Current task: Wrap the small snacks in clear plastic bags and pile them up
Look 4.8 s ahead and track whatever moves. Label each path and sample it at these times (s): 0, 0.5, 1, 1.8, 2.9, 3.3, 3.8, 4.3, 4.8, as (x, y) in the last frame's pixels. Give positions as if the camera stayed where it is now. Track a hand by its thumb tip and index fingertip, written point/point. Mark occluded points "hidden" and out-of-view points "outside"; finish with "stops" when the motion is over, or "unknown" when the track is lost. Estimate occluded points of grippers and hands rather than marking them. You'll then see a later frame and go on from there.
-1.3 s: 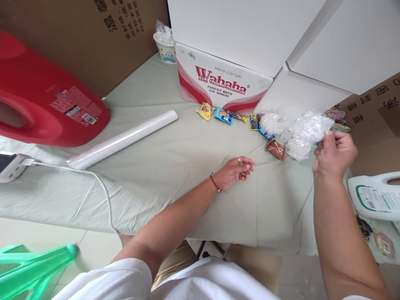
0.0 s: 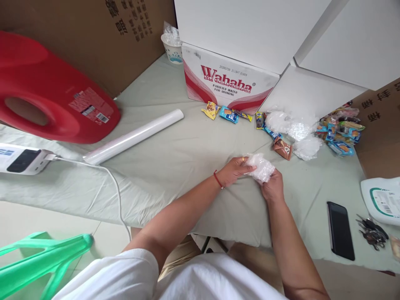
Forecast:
crumpled clear plastic piece: (265, 170) (278, 157) (311, 107) (316, 109) stops
crumpled clear plastic wad: (260, 163) (266, 156) (271, 162) (275, 122) hidden hidden hidden hidden hidden
brown snack packet with white logo: (283, 148) (283, 148) (283, 148) (283, 148) (283, 148) (283, 148) (283, 148) (283, 148) (270, 146)
blue biscuit packet: (271, 133) (271, 133) (271, 133) (271, 133) (256, 132) (257, 133) (257, 133) (249, 133) (238, 136)
dark brown and orange wafer packet: hidden hidden hidden hidden hidden (262, 120) (260, 119) (248, 121) (242, 121)
small black and yellow snack packet: (259, 120) (259, 120) (259, 120) (259, 120) (258, 118) (252, 121) (249, 121) (229, 109) (229, 109)
thin dark and yellow snack bar: (244, 115) (244, 115) (244, 115) (244, 115) (244, 115) (244, 115) (244, 115) (234, 128) (226, 127)
left hand: (258, 168)/(258, 166) (252, 158)/(256, 163) (257, 170)/(257, 164) (255, 169)/(256, 164) (255, 168)/(256, 163) (254, 168)/(257, 163) (254, 168)/(256, 163) (254, 168)/(256, 163) (253, 171)/(255, 153)
right hand: (257, 168)/(259, 167) (282, 163)/(283, 157) (301, 119)/(311, 111) (276, 133)/(270, 129) (261, 126)/(266, 117) (268, 125)/(275, 125) (253, 119)/(259, 118) (254, 122)/(256, 122) (263, 128)/(267, 120)

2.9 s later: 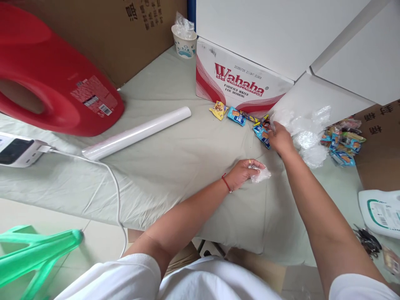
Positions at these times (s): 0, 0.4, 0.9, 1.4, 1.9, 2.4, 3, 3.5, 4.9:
clear plastic wrap sheet: (261, 174) (261, 175) (261, 175) (261, 175) (262, 171) (257, 189) (255, 165) (266, 168) (266, 163)
white crumpled plastic wad: (283, 119) (285, 122) (288, 127) stops
brown snack packet with white logo: (290, 153) (290, 153) (290, 153) (290, 153) (278, 151) (269, 149) (229, 121) stops
blue biscuit packet: (262, 136) (263, 137) (263, 137) (255, 137) (245, 139) stops
dark brown and orange wafer packet: hidden (269, 124) (267, 123) (255, 125) (248, 124) stops
small black and yellow snack packet: (266, 122) (259, 125) (257, 125) (239, 112) stops
thin dark and yellow snack bar: (251, 118) (251, 118) (251, 118) (240, 131) (234, 130) stops
left hand: (263, 175)/(263, 169) (263, 174)/(264, 169) (263, 174)/(263, 169) (263, 174)/(263, 168) (262, 178)/(263, 159) (266, 183)/(262, 180) (261, 167)/(252, 155) (266, 171)/(257, 171) (252, 157)/(244, 156)
right hand: (269, 131)/(273, 122) (275, 130)/(281, 131) (260, 123)/(266, 122) (261, 126)/(263, 126) (272, 134)/(276, 126) (268, 148)/(269, 147) (273, 170)/(270, 161) (269, 174)/(269, 171) (284, 177)/(286, 174)

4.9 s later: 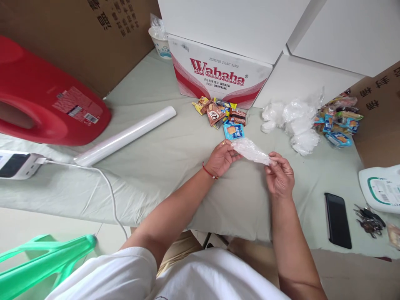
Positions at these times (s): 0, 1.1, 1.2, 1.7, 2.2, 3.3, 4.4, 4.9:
clear plastic wrap sheet: (251, 151) (252, 163) (253, 159) (251, 161) (264, 159) (253, 160) (268, 171) (252, 169)
left hand: (236, 146)/(230, 147) (246, 155)/(238, 157) (239, 150)/(233, 152) (244, 154)/(239, 155) (237, 143)/(230, 147) (237, 143)/(230, 161) (253, 172)/(253, 160) (244, 154)/(239, 160)
right hand: (271, 163)/(273, 160) (261, 161)/(262, 161) (265, 160)/(265, 161) (258, 155)/(259, 156) (281, 175)/(282, 177) (242, 185)/(252, 172) (272, 179)/(271, 178) (264, 185)/(264, 184)

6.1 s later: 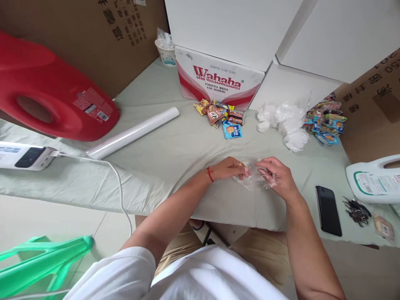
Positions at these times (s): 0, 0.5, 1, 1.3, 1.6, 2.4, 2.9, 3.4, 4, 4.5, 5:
clear plastic wrap sheet: (255, 174) (259, 176) (251, 173) (250, 175) (251, 167) (246, 173) (244, 175) (238, 184) (227, 181) (227, 176) (227, 176)
dark brown and orange wafer packet: (236, 118) (236, 118) (236, 118) (236, 118) (236, 118) (236, 118) (236, 118) (236, 118) (236, 118) (235, 119) (234, 127)
left hand: (252, 172)/(248, 178) (246, 165)/(244, 160) (218, 154)/(215, 160) (220, 154)/(216, 158) (219, 152)/(214, 155) (214, 156)/(208, 151) (214, 156)/(213, 157) (216, 151)/(216, 150) (217, 150)/(212, 139) (222, 155)/(225, 147) (221, 157)/(223, 148)
right hand: (261, 170)/(255, 164) (268, 198)/(258, 195) (281, 208)/(271, 203) (281, 191)/(274, 189) (232, 189)/(226, 182) (220, 190)/(215, 187) (214, 199)/(206, 190) (198, 229)/(196, 222) (253, 160)/(255, 153) (234, 123)/(231, 113) (237, 134)/(231, 121)

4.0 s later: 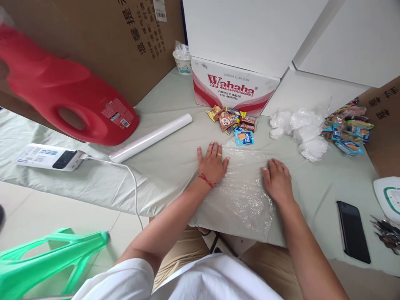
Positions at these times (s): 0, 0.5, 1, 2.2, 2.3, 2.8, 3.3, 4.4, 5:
blue biscuit packet: (244, 137) (244, 137) (242, 138) (239, 170) stops
dark brown and orange wafer packet: (248, 124) (247, 124) (246, 132) (256, 168) (246, 167) (239, 169) (238, 173) stops
left hand: (228, 157)/(223, 145) (233, 162)/(236, 154) (232, 164)/(235, 155) (229, 160)/(232, 151) (229, 159)/(231, 151) (227, 157)/(229, 150) (225, 157)/(229, 150) (215, 160)/(212, 138) (198, 161)/(205, 155)
right hand: (266, 169)/(268, 160) (246, 129)/(243, 118) (249, 141)/(243, 127) (249, 174)/(248, 156) (242, 174)/(240, 154) (245, 177)/(239, 161) (245, 178)/(236, 165) (250, 150)/(250, 150) (241, 197)/(235, 188)

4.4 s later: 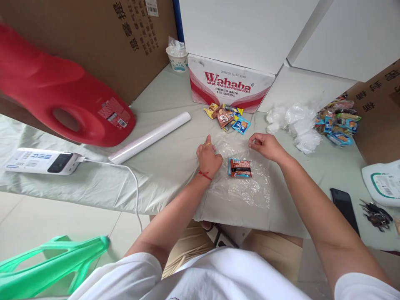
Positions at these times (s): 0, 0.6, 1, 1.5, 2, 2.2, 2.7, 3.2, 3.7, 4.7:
clear plastic wrap sheet: (241, 177) (238, 180) (239, 182) (243, 177) (240, 169) (237, 169) (237, 167) (237, 166) (246, 166) (257, 163)
blue biscuit packet: (238, 167) (238, 167) (238, 167) (238, 167) (235, 167) (232, 168) (232, 168) (231, 168) (239, 167) (247, 163)
dark brown and orange wafer packet: (241, 168) (241, 168) (241, 168) (241, 168) (236, 168) (234, 167) (234, 166) (232, 166) (241, 166) (249, 163)
left hand: (216, 156)/(211, 135) (200, 158)/(205, 152) (231, 181)/(239, 181) (225, 182)/(237, 172) (229, 171)/(235, 171) (229, 184)/(230, 160) (223, 163)/(218, 162) (221, 163)/(220, 164) (237, 162)/(243, 165) (249, 167)/(248, 155)
right hand: (250, 145)/(249, 145) (243, 191)/(236, 182) (246, 193)/(241, 187) (244, 198)/(240, 196) (245, 162)/(242, 164) (244, 162)/(241, 164) (244, 162)/(242, 164) (243, 172)/(235, 166) (244, 175)/(238, 168) (258, 169)/(251, 166)

